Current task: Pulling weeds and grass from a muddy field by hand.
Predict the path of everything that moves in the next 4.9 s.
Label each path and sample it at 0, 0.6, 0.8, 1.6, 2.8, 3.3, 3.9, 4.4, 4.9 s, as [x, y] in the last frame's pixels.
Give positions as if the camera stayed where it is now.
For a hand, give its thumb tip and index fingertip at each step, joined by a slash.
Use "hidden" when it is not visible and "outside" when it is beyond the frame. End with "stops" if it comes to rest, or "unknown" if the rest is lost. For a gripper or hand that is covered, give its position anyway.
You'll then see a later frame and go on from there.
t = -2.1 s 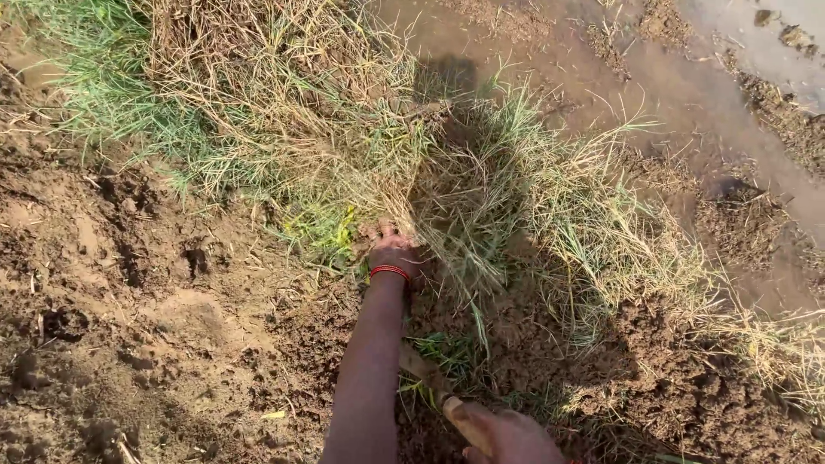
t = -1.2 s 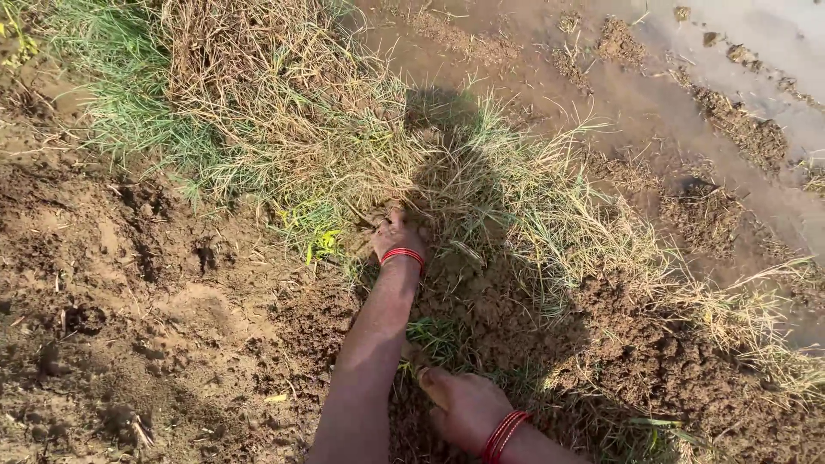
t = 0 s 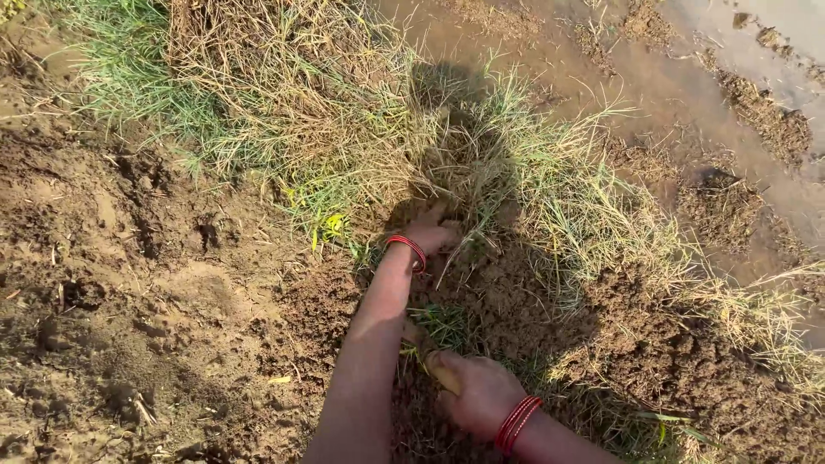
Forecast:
wooden-handled weeding trowel: [428, 353] [431, 353] [429, 359] [465, 366] [433, 356] [414, 314] [484, 391] [372, 318] [350, 305]
left hand: [451, 240]/[443, 200] [440, 234]/[444, 200] [349, 228]/[342, 184] [340, 361]/[312, 314] [339, 353]/[312, 313] [335, 356]/[312, 321] [338, 357]/[315, 322] [346, 360]/[315, 320] [345, 361]/[314, 317]
right hand: [443, 403]/[437, 364] [448, 404]/[440, 369] [444, 408]/[439, 372] [496, 417]/[491, 373] [468, 410]/[445, 375] [434, 361]/[430, 324] [521, 451]/[511, 403] [408, 357]/[385, 326] [385, 351]/[366, 315]

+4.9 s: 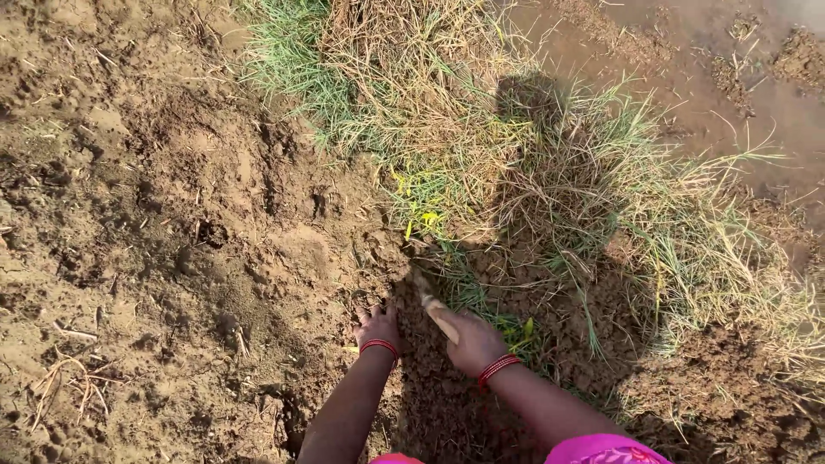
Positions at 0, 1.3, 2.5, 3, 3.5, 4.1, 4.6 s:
wooden-handled weeding trowel: [428, 299] [551, 391] [526, 360] [523, 347] [530, 358] stops
clod of wet mud: hidden hidden [388, 246] [485, 209] hidden hidden hidden
left hand: [409, 351]/[388, 303] [410, 339]/[393, 302] [407, 264]/[376, 242] [510, 231]/[504, 208] [523, 207]/[531, 188] [428, 345]/[437, 302] [422, 296]/[438, 272]
right hand: [453, 351]/[441, 312] [576, 444]/[568, 401] [517, 401]/[526, 369] [517, 392]/[530, 360] [519, 393]/[526, 358] [519, 399]/[529, 365] [518, 396]/[530, 366]

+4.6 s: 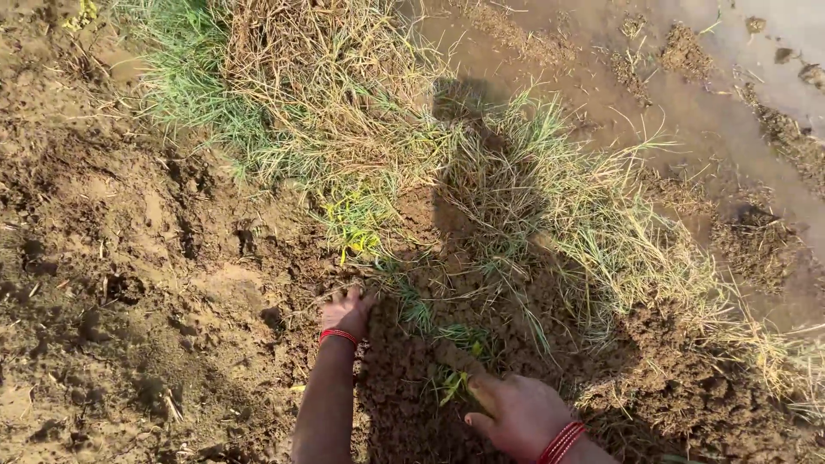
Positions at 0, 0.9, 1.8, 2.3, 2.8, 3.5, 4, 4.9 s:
wooden-handled weeding trowel: [476, 378] [496, 380] [494, 386] [488, 377] [485, 364] [483, 371] [488, 363] [490, 358]
clod of wet mud: hidden hidden hidden hidden hidden [366, 301] [385, 296] [466, 220]
left hand: [364, 321]/[378, 292] [487, 272]/[504, 241] [399, 276]/[407, 241] [373, 347]/[354, 305] [334, 290]/[346, 252] [375, 352]/[372, 314] [390, 323]/[379, 288] [464, 249]/[470, 220]
right hand: [470, 421]/[478, 383] [490, 424]/[498, 390] [486, 420]/[501, 401] [488, 411]/[497, 387] [484, 395]/[496, 369] [477, 406]/[488, 374] [477, 404]/[490, 380] [481, 398]/[493, 374]

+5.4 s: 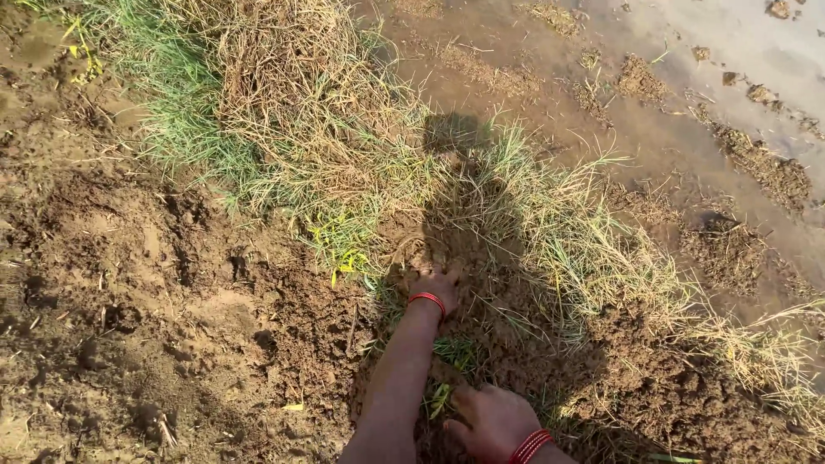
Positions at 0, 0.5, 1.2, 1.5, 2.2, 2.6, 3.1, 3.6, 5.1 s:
clod of wet mud: hidden hidden hidden hidden [372, 316] [439, 292] [464, 268] hidden hidden
left hand: [446, 293]/[455, 277] [358, 347]/[338, 317] [368, 294]/[351, 272] [386, 352]/[384, 322] [386, 335]/[377, 317] [457, 324]/[443, 285] [476, 309]/[485, 289] [426, 311]/[433, 281] [415, 414]/[413, 378]
right hand: [449, 428]/[462, 405] [453, 433]/[467, 413] [452, 415]/[464, 388] [452, 416]/[467, 399] [460, 425]/[472, 404] [458, 427]/[468, 403] [462, 430]/[470, 398] [449, 422]/[457, 398] [458, 418]/[470, 385]

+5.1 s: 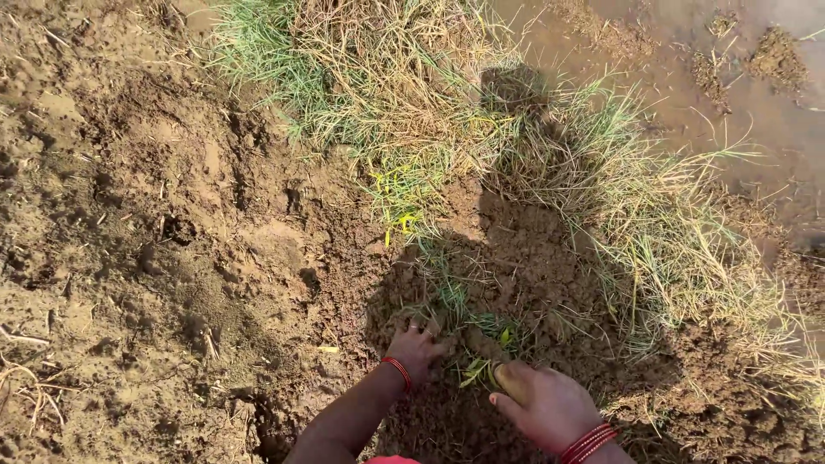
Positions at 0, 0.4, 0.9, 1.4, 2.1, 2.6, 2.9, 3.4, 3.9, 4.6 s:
wooden-handled weeding trowel: [499, 366] [501, 366] [512, 368] [511, 370] [515, 374] [517, 380] [509, 382] [513, 377] [504, 357] [446, 356]
clod of wet mud: [418, 322] [417, 313] [464, 217] [483, 161] [491, 169] [480, 172] [480, 172] hidden hidden hidden
left hand: [439, 379]/[442, 345] [420, 344]/[441, 327] [466, 249]/[451, 197] [492, 196]/[498, 151] [507, 206]/[500, 177] [407, 281]/[409, 241] [398, 329]/[400, 309] [403, 305]/[395, 283] [389, 350]/[385, 324] [378, 345]/[392, 318]
right hand: [493, 397]/[509, 367] [494, 396]/[506, 377] [499, 399]/[512, 383] [499, 406]/[510, 379] [502, 403]/[512, 388] [505, 410]/[516, 391] [504, 412]/[517, 384] [520, 426]/[523, 391] [532, 408]/[530, 372] [460, 409]/[462, 362]

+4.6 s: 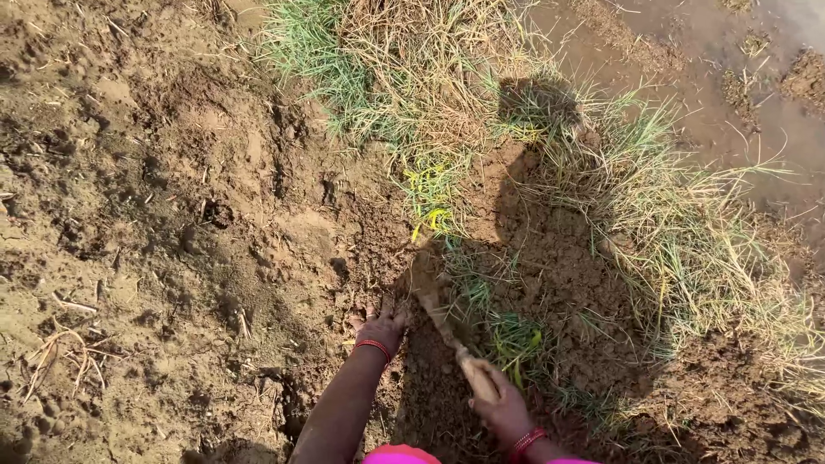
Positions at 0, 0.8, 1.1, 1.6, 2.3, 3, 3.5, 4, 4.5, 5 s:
wooden-handled weeding trowel: [458, 348] [486, 326] [443, 297] [494, 243] [417, 256] [481, 331] [433, 246] [524, 403] [492, 341] [467, 298]
right hand: [469, 400]/[473, 355] [513, 371]/[511, 335] [464, 339]/[463, 306] [500, 297]/[504, 266] [430, 293]/[434, 264] [507, 374]/[505, 342] [458, 279]/[464, 251] [558, 452]/[554, 421] [507, 389]/[507, 356] [481, 337]/[483, 302]

